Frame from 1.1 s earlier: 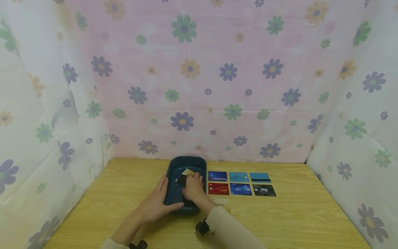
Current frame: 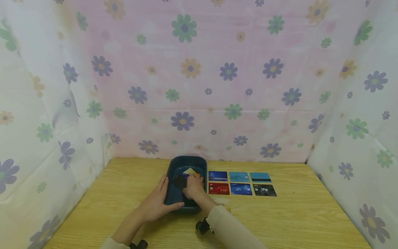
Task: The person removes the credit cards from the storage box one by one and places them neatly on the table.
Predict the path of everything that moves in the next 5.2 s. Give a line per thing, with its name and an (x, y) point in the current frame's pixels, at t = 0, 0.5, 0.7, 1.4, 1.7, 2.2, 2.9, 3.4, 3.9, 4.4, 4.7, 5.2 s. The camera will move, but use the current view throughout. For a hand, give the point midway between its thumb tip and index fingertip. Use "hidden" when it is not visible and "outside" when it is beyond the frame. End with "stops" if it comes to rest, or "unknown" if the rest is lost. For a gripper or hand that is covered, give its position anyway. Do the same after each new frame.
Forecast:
black credit card: (182, 182) (181, 182) (182, 182) (182, 180) (182, 180) (182, 178) (181, 176) (181, 177) (183, 174) (186, 175) (189, 175) (193, 177)
right hand: (183, 185) (183, 184) (182, 184) (181, 183) (182, 183) (182, 176) (183, 173) (182, 173) (183, 172) (189, 172) (191, 172) (195, 175)

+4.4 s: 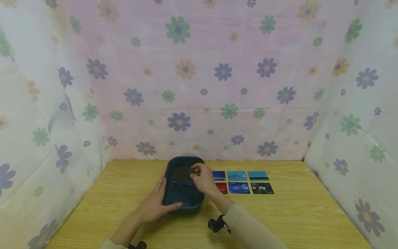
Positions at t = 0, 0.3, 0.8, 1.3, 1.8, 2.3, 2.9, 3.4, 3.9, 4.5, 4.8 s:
black credit card: (183, 175) (186, 175) (190, 177) (195, 180) (201, 182) (210, 184) (221, 186) (234, 193) (239, 198) stops
right hand: (187, 172) (189, 173) (192, 175) (199, 177) (205, 179) (212, 180) (225, 183) (237, 190) (242, 194) (243, 198) (241, 198)

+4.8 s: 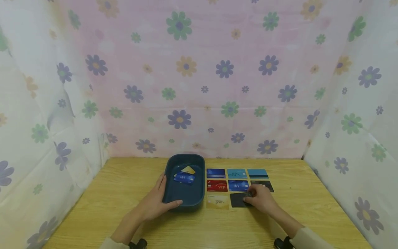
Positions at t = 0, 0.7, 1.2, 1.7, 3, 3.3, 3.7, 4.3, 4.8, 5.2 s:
right hand: (241, 196) (241, 197) (241, 197) (239, 193) (209, 183) (202, 182) (189, 181) (175, 182) (181, 180) (183, 180)

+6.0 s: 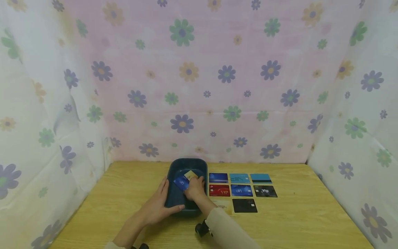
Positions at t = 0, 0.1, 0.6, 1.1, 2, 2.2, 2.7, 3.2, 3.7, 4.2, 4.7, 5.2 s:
blue VIP card: (182, 183) (182, 182) (182, 182) (183, 180) (180, 180) (180, 181) (180, 179) (181, 179) (185, 181) (189, 182) (198, 183) (204, 184)
right hand: (185, 187) (185, 187) (186, 182) (182, 179) (183, 176) (182, 177) (181, 175) (183, 175) (188, 176) (191, 177) (200, 177) (206, 178)

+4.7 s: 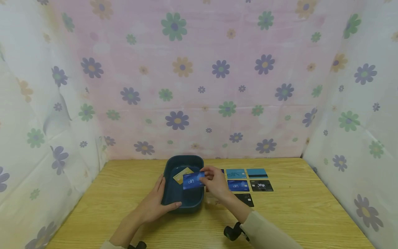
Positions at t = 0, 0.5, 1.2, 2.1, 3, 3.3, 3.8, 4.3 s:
blue VIP card: (194, 181) (200, 181) (212, 181) (231, 186) (251, 193) (259, 195) (266, 199) (265, 199)
right hand: (196, 175) (202, 175) (215, 176) (234, 181) (253, 187) (260, 189) (268, 194) (265, 194)

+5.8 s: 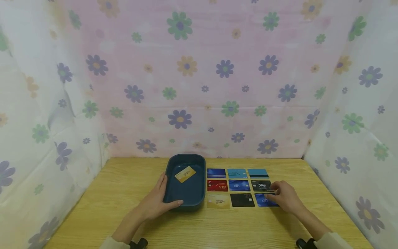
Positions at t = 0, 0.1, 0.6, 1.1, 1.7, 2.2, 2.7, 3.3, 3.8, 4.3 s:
right hand: (263, 193) (260, 191) (246, 183) (227, 182) (206, 179) (189, 177) (181, 169) (181, 170) (181, 177) (182, 175)

